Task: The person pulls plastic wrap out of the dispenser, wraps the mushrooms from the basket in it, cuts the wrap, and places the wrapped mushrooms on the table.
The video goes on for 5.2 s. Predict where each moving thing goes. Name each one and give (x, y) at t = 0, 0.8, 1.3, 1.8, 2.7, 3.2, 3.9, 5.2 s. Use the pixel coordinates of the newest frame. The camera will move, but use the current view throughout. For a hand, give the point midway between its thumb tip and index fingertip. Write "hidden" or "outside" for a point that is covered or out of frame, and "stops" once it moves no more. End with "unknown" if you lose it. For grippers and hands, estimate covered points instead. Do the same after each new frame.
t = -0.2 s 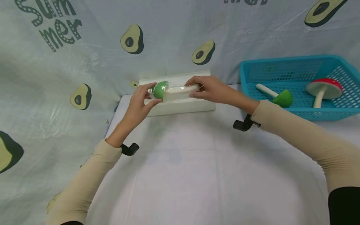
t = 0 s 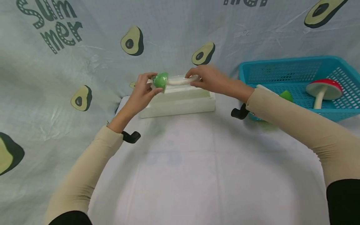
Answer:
green-capped toy mushroom: (167, 81) (160, 48) (163, 74) (166, 119) (171, 125) stops
clear plastic wrap sheet: (174, 84) (169, 56) (172, 77) (177, 112) (174, 118) (174, 119) (174, 118) (176, 122)
left hand: (157, 83) (150, 48) (154, 75) (158, 118) (135, 102) (138, 103) stops
right hand: (186, 83) (182, 49) (189, 72) (189, 116) (188, 125) (188, 126) (189, 125) (133, 107)

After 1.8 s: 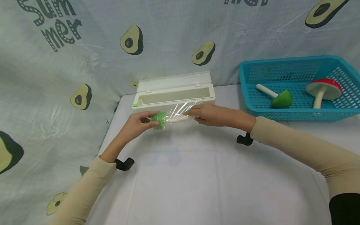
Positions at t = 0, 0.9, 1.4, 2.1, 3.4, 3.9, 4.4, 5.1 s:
green-capped toy mushroom: (165, 120) (170, 126) stops
clear plastic wrap sheet: (176, 112) (174, 119) (174, 120) (173, 119) (176, 123) stops
green slide cutter tab: (136, 105) (136, 105) (136, 105) (136, 105) hidden hidden (211, 97) (211, 97)
left hand: (157, 119) (134, 102) (138, 103) (137, 104) (137, 105) (137, 105) (138, 104) (136, 108)
right hand: (188, 117) (187, 126) (187, 127) (188, 126) (132, 106) (148, 105) (212, 98) (211, 99)

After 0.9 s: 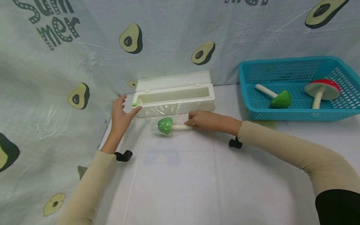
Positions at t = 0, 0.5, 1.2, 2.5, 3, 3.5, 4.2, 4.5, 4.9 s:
green-capped toy mushroom: (169, 126) (170, 127) (170, 127) (170, 128) (170, 128) (170, 128) (170, 128) (170, 128) (167, 133)
clear plastic wrap sheet: (173, 119) (173, 120) (172, 119) (175, 123) (175, 123) (175, 123) (175, 123) (175, 123) (166, 124)
green slide cutter tab: (134, 104) (134, 104) (134, 104) hidden hidden (210, 97) stops
left hand: (133, 101) (137, 102) (136, 103) (136, 105) (136, 104) (137, 104) (135, 108) (138, 109) (139, 105)
right hand: (187, 126) (187, 127) (187, 126) (131, 106) (147, 105) (211, 98) (210, 99) unknown

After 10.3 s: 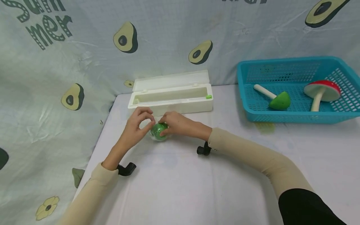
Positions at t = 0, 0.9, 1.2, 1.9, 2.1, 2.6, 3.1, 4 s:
green-capped toy mushroom: (161, 131) (164, 131) (163, 130) (164, 130) (163, 130) (164, 124) (167, 122) (174, 126)
clear plastic wrap sheet: (158, 129) (163, 126) (166, 126) (165, 131) (165, 130) (169, 123) (171, 123) (175, 126)
left hand: (151, 123) (155, 129) (157, 128) (161, 126) (160, 126) (158, 124) (164, 121) (172, 120)
right hand: (158, 131) (169, 109) (169, 115) (167, 138) (169, 134) (178, 121) (175, 122) (179, 125)

